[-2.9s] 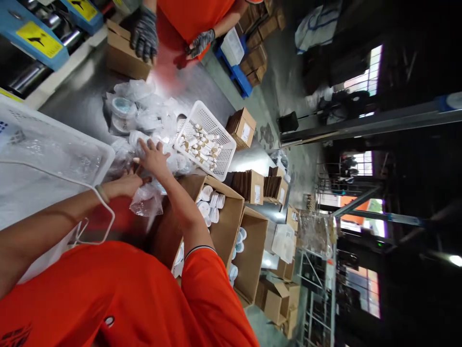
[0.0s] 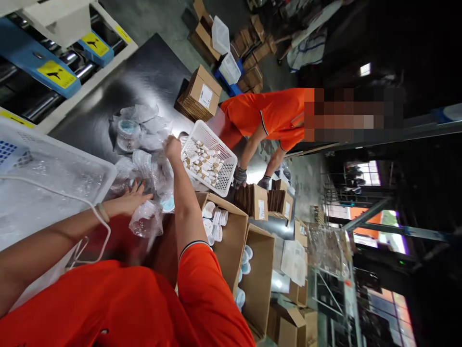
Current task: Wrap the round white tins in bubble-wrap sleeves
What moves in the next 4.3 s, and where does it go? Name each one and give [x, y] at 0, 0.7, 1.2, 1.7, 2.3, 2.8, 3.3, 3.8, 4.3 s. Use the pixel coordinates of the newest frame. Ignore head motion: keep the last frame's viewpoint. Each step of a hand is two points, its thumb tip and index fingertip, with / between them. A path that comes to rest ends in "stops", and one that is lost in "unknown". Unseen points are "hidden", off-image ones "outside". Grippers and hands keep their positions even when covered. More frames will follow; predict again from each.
bubble-wrapped tin with blue label: [153, 133] [154, 133] [156, 134] [156, 133] [158, 127] [164, 135] [210, 154] [228, 250] [205, 288]
bubble-wrapped round white tin: [146, 220] [146, 220] [146, 220] [151, 209] [160, 192] [127, 129] [163, 185] [216, 266] [233, 291]
left hand: [138, 214]/[150, 197] [135, 213]/[150, 198] [135, 214]/[151, 199] [143, 207]/[151, 193] [153, 198]/[152, 184] [125, 126]/[115, 124] unknown
right hand: [169, 144]/[165, 142] [171, 146]/[166, 146] [173, 146]/[175, 137] [177, 138]/[179, 128] [179, 143]/[177, 131] [191, 131]/[185, 128] [250, 158]/[245, 151] [256, 241]/[246, 238] [218, 275]/[219, 275]

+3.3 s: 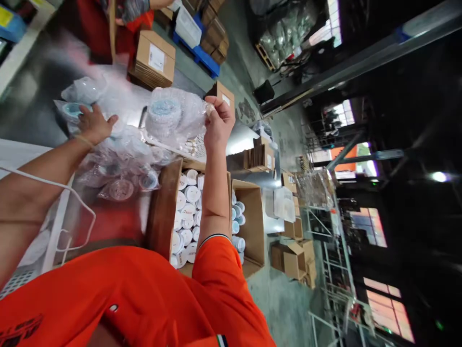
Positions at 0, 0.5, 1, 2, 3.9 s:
bubble-wrapped tin with blue label: [166, 114] [209, 200] [205, 242] [199, 248] hidden
bubble-wrapped round white tin: [120, 151] [185, 204] [217, 229] [218, 240] [230, 256]
right hand: [207, 107]/[200, 101] [231, 184]/[222, 185] [212, 228]/[213, 229] unknown

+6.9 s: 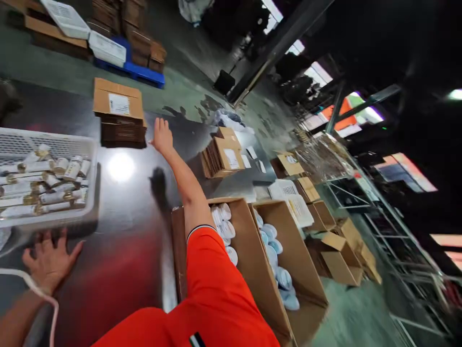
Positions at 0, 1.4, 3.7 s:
flattened cardboard box with shipping label: [118, 100] hidden [162, 162]

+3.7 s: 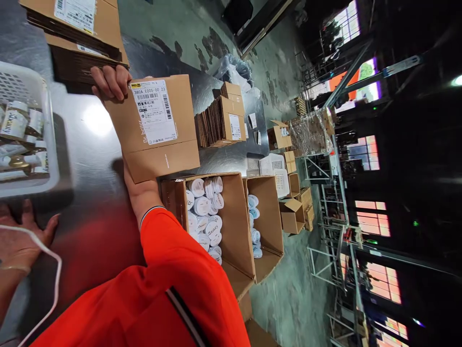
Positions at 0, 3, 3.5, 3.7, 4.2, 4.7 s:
flattened cardboard box with shipping label: [153, 125] hidden [56, 24] stops
right hand: [114, 54]/[83, 69] [184, 196]/[188, 191] [179, 239]/[185, 226] [181, 241]/[186, 226] [96, 276]/[104, 244] outside

